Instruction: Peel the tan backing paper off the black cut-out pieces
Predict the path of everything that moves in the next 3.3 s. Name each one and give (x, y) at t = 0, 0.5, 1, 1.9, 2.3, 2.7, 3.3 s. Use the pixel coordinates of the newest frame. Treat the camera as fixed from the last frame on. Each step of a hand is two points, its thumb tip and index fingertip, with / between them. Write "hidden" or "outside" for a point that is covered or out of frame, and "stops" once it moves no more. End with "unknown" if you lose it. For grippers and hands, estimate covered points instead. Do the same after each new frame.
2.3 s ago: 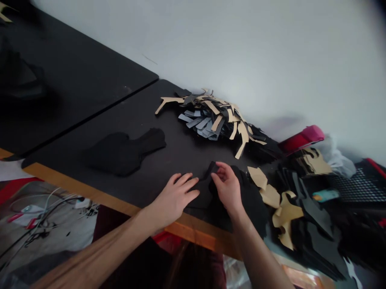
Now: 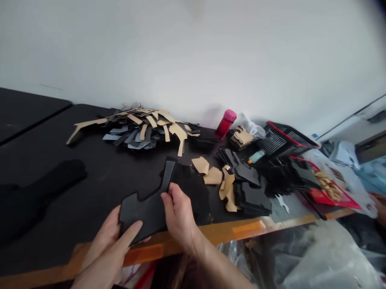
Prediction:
black layered cut-out piece: (148, 214) (261, 192) (256, 195) stops
black fabric cut-out piece: hidden (190, 192) (190, 189) (123, 209) (112, 216) stops
dark grey adhesive cut-out piece: hidden hidden hidden (173, 130) (173, 130) (190, 126) (67, 235)
left hand: (139, 212)/(134, 197) (159, 226)/(156, 208) (189, 205)/(182, 187) (115, 234)/(120, 224) (116, 235)/(121, 229) (115, 234)/(120, 226) (109, 228)/(104, 245)
right hand: (162, 196)/(159, 190) (267, 187)/(264, 179) (209, 196)/(208, 185) (153, 211)/(147, 205) (172, 136)/(175, 132) (192, 129)/(194, 132) (134, 201)/(129, 194)

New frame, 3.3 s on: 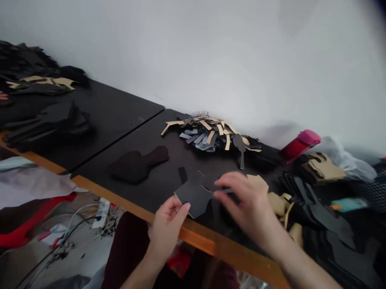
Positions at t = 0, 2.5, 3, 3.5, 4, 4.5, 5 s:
dark grey adhesive cut-out piece: (195, 195) (265, 183) (175, 178) (229, 161) (164, 214) (159, 190) (159, 180)
black fabric cut-out piece: hidden (136, 167) (135, 167) (167, 191) (170, 186) stops
left hand: (191, 203)/(185, 214) (127, 178)/(130, 172) (136, 178)/(136, 170) (185, 199)/(185, 198) (162, 219)/(161, 205) (154, 203)/(146, 195) (156, 201)/(160, 197)
right hand: (215, 191)/(212, 184) (260, 199)/(262, 202) (189, 187)/(191, 190) (236, 177)/(238, 179) unknown

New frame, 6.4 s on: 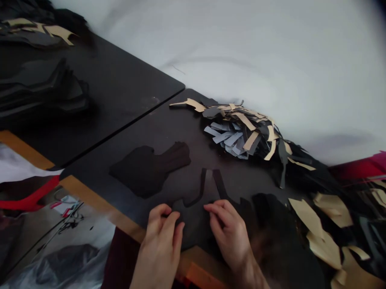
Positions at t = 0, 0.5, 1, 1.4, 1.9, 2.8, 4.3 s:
dark grey adhesive cut-out piece: (195, 222) (195, 221) (194, 221) (195, 221) (196, 219) (199, 241) outside
black fabric cut-out piece: (195, 220) (194, 220) (194, 220) (194, 220) (195, 220) (199, 242) hidden
left hand: (179, 224)/(180, 217) (179, 223)/(181, 219) (178, 221)/(180, 218) (177, 219)/(177, 217) (174, 224)/(178, 217) (182, 238)/(186, 224) (228, 267)/(237, 253)
right hand: (214, 213)/(204, 209) (213, 212)/(203, 208) (208, 215)/(203, 206) (209, 210)/(208, 194) (208, 184)/(205, 172) (228, 222)/(217, 204) outside

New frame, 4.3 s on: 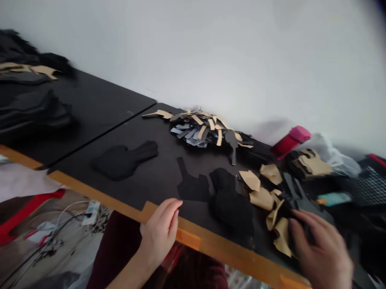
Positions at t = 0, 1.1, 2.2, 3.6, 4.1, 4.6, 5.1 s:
dark grey adhesive cut-out piece: (309, 234) hidden (329, 247) (329, 247) hidden hidden hidden
dark grey adhesive cut-out piece: hidden (210, 119) (179, 192) (238, 198) (380, 243) (353, 210) (168, 196)
tan backing paper: hidden hidden hidden (216, 197) (252, 178) (247, 174) (246, 177)
left hand: (177, 210)/(183, 201) (174, 202)/(181, 201) (157, 209)/(154, 198) (215, 192)/(211, 197) (246, 166)/(242, 167) (250, 172)/(242, 164) (164, 194)/(170, 186)
right hand: (294, 223)/(295, 213) (210, 117)/(213, 117) (200, 197)/(202, 195) unknown

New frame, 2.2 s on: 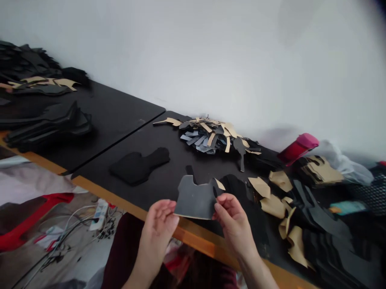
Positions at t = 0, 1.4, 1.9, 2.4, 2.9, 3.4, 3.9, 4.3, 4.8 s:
dark grey adhesive cut-out piece: (196, 198) (254, 205) outside (373, 218) (186, 201) (176, 185) (201, 176) (201, 175) (198, 178)
tan backing paper: hidden (227, 203) (261, 185) (257, 181) stops
black fabric cut-out piece: hidden hidden hidden hidden (131, 166) (134, 165) (134, 163) (161, 192) (170, 196)
left hand: (176, 215)/(172, 204) (231, 198)/(228, 204) (257, 173)/(253, 174) (264, 180)/(254, 171) (183, 199)/(187, 192) (132, 180)/(136, 170) (129, 172)/(134, 171) (176, 211)/(177, 213) (162, 205)/(163, 190)

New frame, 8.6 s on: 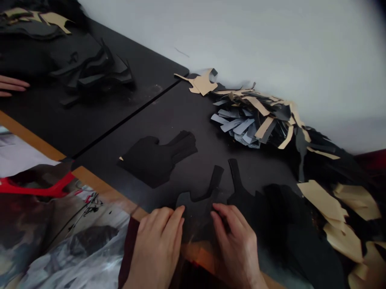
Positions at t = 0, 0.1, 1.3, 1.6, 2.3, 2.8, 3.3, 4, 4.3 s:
dark grey adhesive cut-out piece: (198, 215) (198, 217) (202, 219) (202, 218) (203, 216) (205, 216) (208, 216) stops
black fabric cut-out piece: (204, 198) (204, 198) (205, 210) (205, 210) (205, 209) (206, 210) (210, 210) stops
left hand: (180, 222)/(186, 209) (180, 221)/(184, 207) (179, 231)/(195, 226) (176, 234)/(195, 227) (190, 239)/(204, 222) (185, 238)/(204, 220) (189, 239)/(205, 220) (190, 235)/(205, 220) (189, 238)/(205, 221)
right hand: (217, 215)/(212, 208) (217, 215)/(212, 208) (219, 219)/(215, 210) (218, 216)/(215, 211) (215, 215)/(209, 211) (216, 212)/(213, 209) (226, 193)/(223, 187) (219, 172)/(218, 173) (218, 171)/(219, 167)

